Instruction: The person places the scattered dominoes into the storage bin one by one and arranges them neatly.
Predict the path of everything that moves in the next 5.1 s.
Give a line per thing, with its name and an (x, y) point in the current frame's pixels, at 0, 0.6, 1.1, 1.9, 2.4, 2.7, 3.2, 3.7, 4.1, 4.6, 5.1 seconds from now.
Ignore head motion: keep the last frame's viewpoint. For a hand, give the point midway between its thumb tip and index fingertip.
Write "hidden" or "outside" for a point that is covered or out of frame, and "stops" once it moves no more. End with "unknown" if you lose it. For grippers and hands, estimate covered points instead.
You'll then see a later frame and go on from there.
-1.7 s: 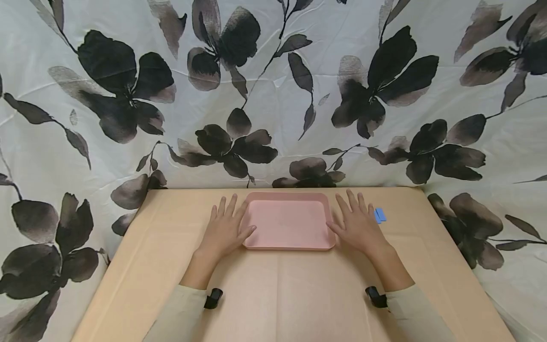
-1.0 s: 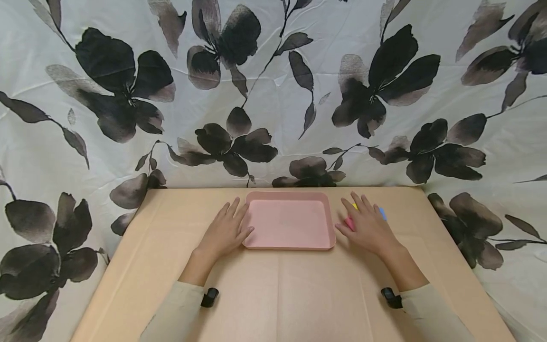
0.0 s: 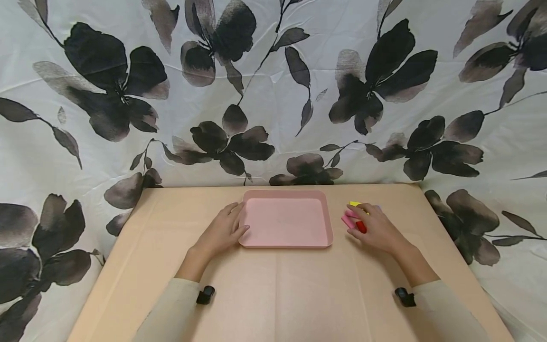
pink domino: (348, 222) (348, 222) (348, 222) (347, 223) (343, 219) (336, 213) (323, 207) (307, 204) (293, 203) (276, 209) (261, 208)
right hand: (348, 220) (347, 223) (346, 224) (344, 225) (341, 221) (334, 215) (320, 210) (303, 207) (289, 206) (274, 213) (261, 212)

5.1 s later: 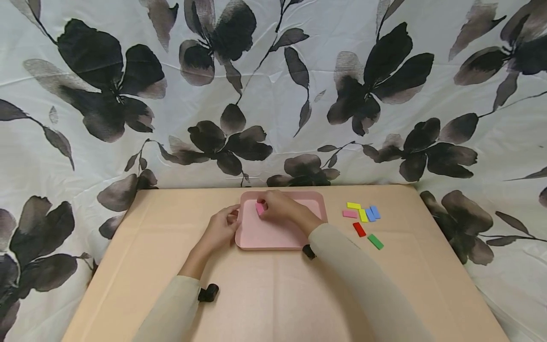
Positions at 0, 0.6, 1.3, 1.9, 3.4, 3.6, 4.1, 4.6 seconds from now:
right hand: (259, 213) (250, 212) (248, 213) (249, 213) (282, 203) (291, 204) (323, 208) (345, 213)

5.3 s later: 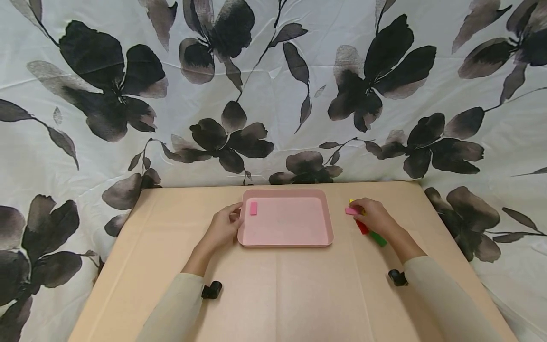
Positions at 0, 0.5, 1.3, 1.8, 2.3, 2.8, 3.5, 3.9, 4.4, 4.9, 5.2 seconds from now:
pink domino: (352, 211) (348, 212) (346, 214) (346, 214) (343, 209) (332, 202) (300, 200) (284, 202) (269, 208) (263, 207) (261, 208)
right hand: (351, 212) (347, 214) (343, 217) (343, 216) (342, 210) (329, 205) (298, 203) (281, 204) (266, 210) (260, 211) (257, 211)

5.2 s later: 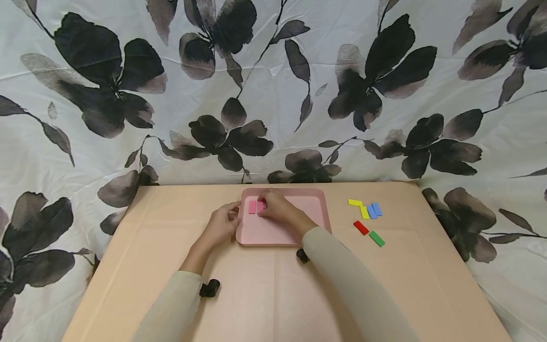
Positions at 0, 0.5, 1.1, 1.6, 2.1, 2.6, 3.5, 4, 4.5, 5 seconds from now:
right hand: (256, 210) (255, 210) (255, 212) (254, 211) (254, 211) (254, 211) (257, 208) (269, 208) (290, 210) (319, 211)

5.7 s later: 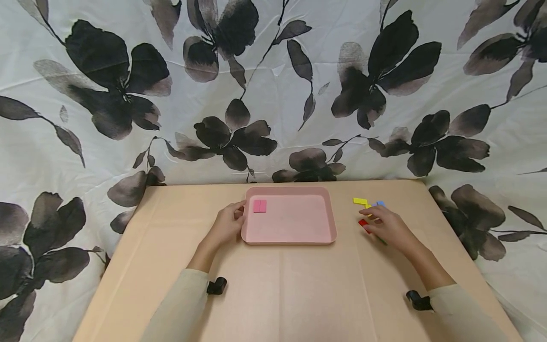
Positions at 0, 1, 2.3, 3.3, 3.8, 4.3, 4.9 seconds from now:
red domino: (363, 224) (363, 226) (362, 221) (333, 207) (312, 204) (292, 203) (277, 204)
right hand: (361, 220) (363, 229) (361, 224) (331, 210) (309, 207) (289, 205) (274, 207)

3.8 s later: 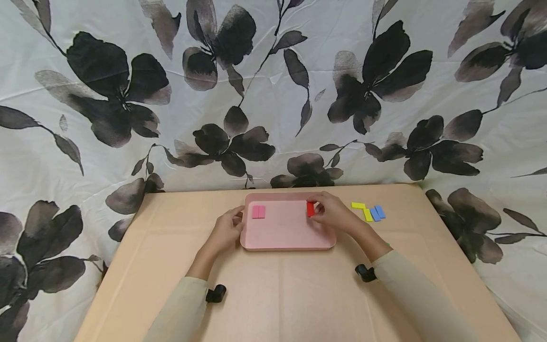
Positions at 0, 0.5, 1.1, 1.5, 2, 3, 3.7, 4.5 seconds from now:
red domino: (310, 209) (291, 208) (276, 209) (272, 210) (269, 211) stops
right hand: (308, 211) (288, 210) (273, 212) (269, 212) (266, 214) stops

